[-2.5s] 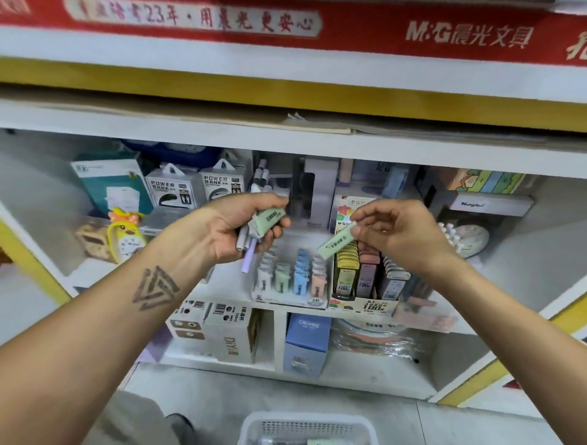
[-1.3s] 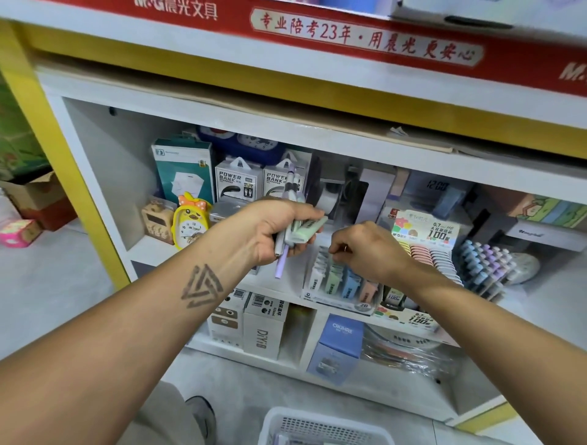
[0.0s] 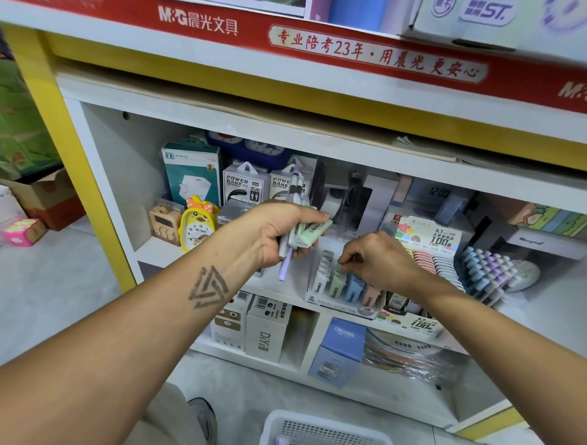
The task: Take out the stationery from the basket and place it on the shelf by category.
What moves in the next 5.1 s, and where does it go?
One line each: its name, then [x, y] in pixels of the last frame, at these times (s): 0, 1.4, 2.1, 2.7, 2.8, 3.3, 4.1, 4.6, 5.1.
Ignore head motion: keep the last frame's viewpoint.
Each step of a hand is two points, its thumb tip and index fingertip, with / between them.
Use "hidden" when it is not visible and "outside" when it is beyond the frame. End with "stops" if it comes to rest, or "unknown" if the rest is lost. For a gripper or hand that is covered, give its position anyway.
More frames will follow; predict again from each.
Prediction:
bunch of pastel pens and lead cases: [295, 231] [293, 240] [302, 238] [315, 243] [314, 244] [313, 246] [316, 250] [317, 249] [325, 255]
green pencil lead case: [313, 233] [355, 238] [342, 264] hidden hidden hidden hidden hidden hidden
white pencil lead case: hidden hidden [323, 228] [340, 244] [352, 239] [387, 250] [375, 265] hidden hidden
green pencil lead case: hidden hidden [306, 239] [319, 245] [316, 247] [318, 249] [319, 253] [320, 254] [326, 260]
purple pen: [289, 250] [290, 256] [300, 250] [317, 257] [316, 260] [314, 261] [316, 266] [318, 264] [325, 270]
left hand: [329, 221]/[326, 223] [320, 232]/[318, 233] [322, 235]/[326, 236] [339, 242]/[348, 242] [337, 242]/[340, 238] [331, 245]/[329, 236] [337, 250]/[335, 246] [341, 249]/[338, 245] [360, 257]/[350, 255]
right hand: [343, 266]/[340, 264] [373, 230]/[367, 221] [346, 261]/[334, 257] [354, 229]/[351, 230] [368, 227]/[364, 225] [402, 244]/[393, 237] [379, 257]/[372, 253] [382, 260]/[378, 258] [359, 222]/[356, 223]

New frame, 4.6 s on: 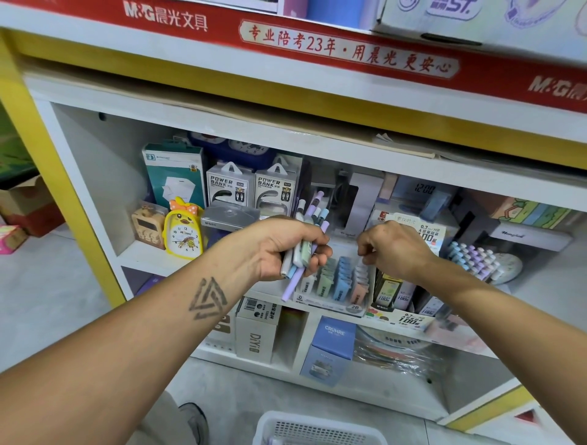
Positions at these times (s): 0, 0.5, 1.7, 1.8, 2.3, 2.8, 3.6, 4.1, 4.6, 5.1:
bunch of pastel pens and lead cases: [302, 248] [309, 254] [284, 244] [284, 243] [287, 246] [295, 250] [410, 285] [435, 284] [445, 285] [456, 287]
green pencil lead case: [305, 253] [310, 258] [339, 240] [331, 246] [327, 256] hidden hidden hidden hidden hidden
purple pen: hidden hidden hidden hidden hidden hidden [481, 252] [498, 290] [495, 298] hidden
purple pen: [303, 263] [309, 269] [286, 256] [285, 257] [288, 259] [297, 261] [409, 300] [440, 294] [453, 296] [461, 304]
white pencil lead case: hidden hidden hidden hidden hidden [291, 257] [402, 292] [428, 282] [435, 288] [447, 295]
light blue pen: hidden hidden hidden hidden hidden hidden hidden [454, 269] [457, 273] [472, 275]
left hand: [326, 247]/[322, 244] [344, 255]/[334, 253] [306, 229]/[304, 235] [306, 230]/[304, 235] [313, 234]/[309, 239] [323, 240]/[320, 246] [453, 291]/[449, 291] [466, 280]/[469, 281] [474, 283]/[477, 280] [493, 288]/[494, 285]
right hand: [369, 257]/[364, 255] [343, 220]/[340, 221] [347, 234]/[339, 226] [341, 239]/[334, 231] [332, 253]/[326, 250] [338, 247]/[326, 243] [513, 224]/[513, 221] [507, 272]/[521, 270] [495, 288]/[503, 287] [486, 261]/[481, 265]

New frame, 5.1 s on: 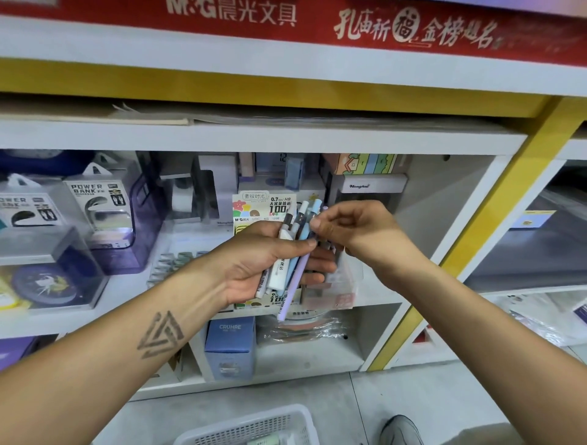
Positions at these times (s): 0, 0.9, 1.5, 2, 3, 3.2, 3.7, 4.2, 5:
bunch of pastel pens and lead cases: [288, 257] [280, 255] [262, 236] [210, 233] [95, 244] [101, 245] [112, 246] [156, 252] [257, 258]
purple pen: [298, 273] [332, 260] hidden hidden hidden hidden hidden hidden hidden
white pencil lead case: [280, 269] [276, 266] [262, 248] [246, 220] [198, 224] [209, 234] [219, 251] hidden hidden
light blue pen: [301, 240] [292, 241] [266, 224] [216, 230] [104, 240] [111, 243] [120, 242] [176, 246] [320, 253]
grey pen: hidden hidden hidden hidden hidden hidden [110, 243] [156, 252] [261, 255]
pale pink pen: hidden hidden hidden hidden hidden hidden [104, 248] [145, 257] [252, 260]
left hand: [317, 249]/[325, 244] [300, 247]/[305, 243] [284, 218]/[290, 222] [243, 199]/[249, 209] [117, 222]/[127, 222] [121, 227]/[131, 225] [129, 230]/[143, 225] [185, 245]/[205, 242] [271, 244]/[278, 240]
right hand: [314, 222]/[315, 227] [334, 244]/[338, 243] [257, 267]/[273, 249] [242, 250]/[249, 241] [202, 208]/[197, 206] [210, 222]/[204, 220] [218, 239]/[211, 239] [201, 198]/[202, 195] [320, 226]/[325, 218]

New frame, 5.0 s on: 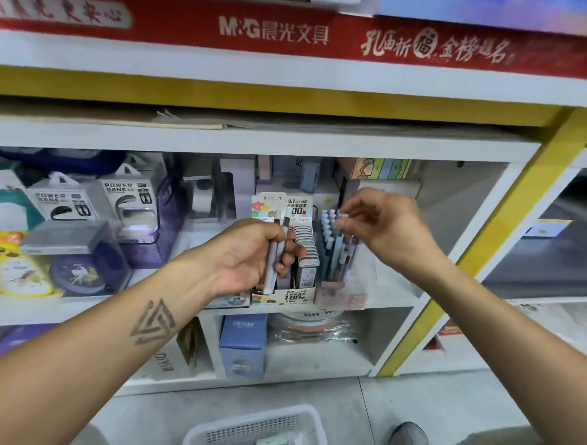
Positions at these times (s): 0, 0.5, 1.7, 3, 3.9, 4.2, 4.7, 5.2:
light blue pen: [336, 252] [327, 260] hidden hidden hidden hidden hidden hidden
grey pen: [280, 253] [281, 255] [370, 231] hidden hidden hidden hidden hidden
pale pink pen: [271, 257] [273, 254] [292, 254] [352, 243] [359, 253] [357, 255] hidden hidden
left hand: [289, 242]/[295, 239] [290, 245]/[296, 241] [303, 233]/[322, 234] [323, 229]/[332, 224] [312, 261]/[348, 231] [310, 262]/[348, 232] [300, 254]/[321, 239] [230, 431]/[225, 432]
right hand: [336, 227]/[342, 219] [325, 247]/[331, 244] [381, 208]/[378, 201] [369, 205]/[371, 196] [369, 241]/[373, 239] [366, 243]/[367, 242] [387, 228]/[371, 224] [301, 422]/[298, 432]

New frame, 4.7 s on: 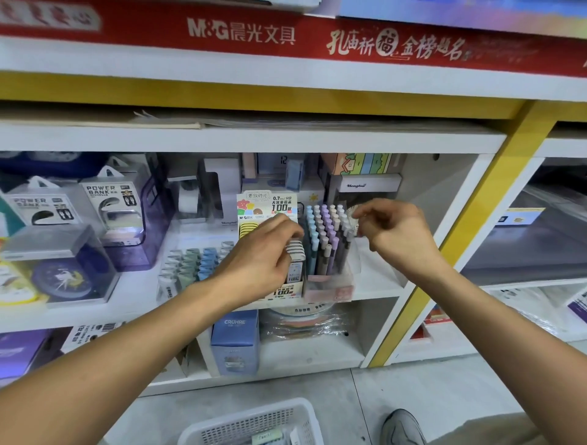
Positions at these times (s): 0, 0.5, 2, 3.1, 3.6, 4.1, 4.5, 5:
bunch of white, grey and purple pens: hidden hidden outside outside outside outside outside [244, 379]
left hand: [284, 249]/[305, 234] [223, 427]/[218, 428] outside outside outside outside outside [262, 388]/[264, 380]
right hand: [368, 221]/[353, 218] [292, 414]/[290, 424] outside outside/[281, 440] outside outside [249, 443]/outside [257, 364]/[259, 363]

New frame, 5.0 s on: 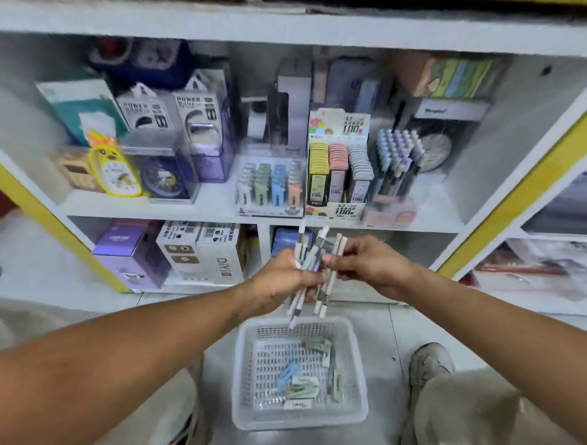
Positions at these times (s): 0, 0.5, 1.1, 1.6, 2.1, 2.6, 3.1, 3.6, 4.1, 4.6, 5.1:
bunch of white, grey and purple pens: [309, 273] [316, 164] [327, 146] [357, 160] [361, 160] [353, 147] [340, 146] [366, 162] [366, 162] [362, 155] [341, 144]
pale pink pen: [332, 275] [341, 157] [398, 114] [431, 151] [410, 173] hidden hidden hidden hidden hidden hidden
grey pen: hidden hidden hidden [373, 159] [381, 159] [374, 139] [409, 129] [430, 163] [423, 173] hidden hidden
left hand: [324, 282]/[326, 276] [346, 170]/[327, 163] [351, 148]/[346, 146] [374, 166]/[367, 171] [383, 170]/[381, 166] [378, 150]/[378, 145] [364, 152]/[364, 151] [384, 173]/[389, 167] [384, 171]/[387, 167] [383, 161]/[385, 154] [362, 143]/[361, 136]
right hand: [322, 262]/[322, 264] [341, 195]/[348, 185] [442, 119]/[442, 113] [444, 124]/[452, 116] [414, 153]/[412, 153] [379, 170]/[387, 156] [459, 115]/[455, 103] [444, 133]/[445, 122] [433, 158]/[433, 152] [403, 153]/[413, 149] [374, 187]/[380, 148]

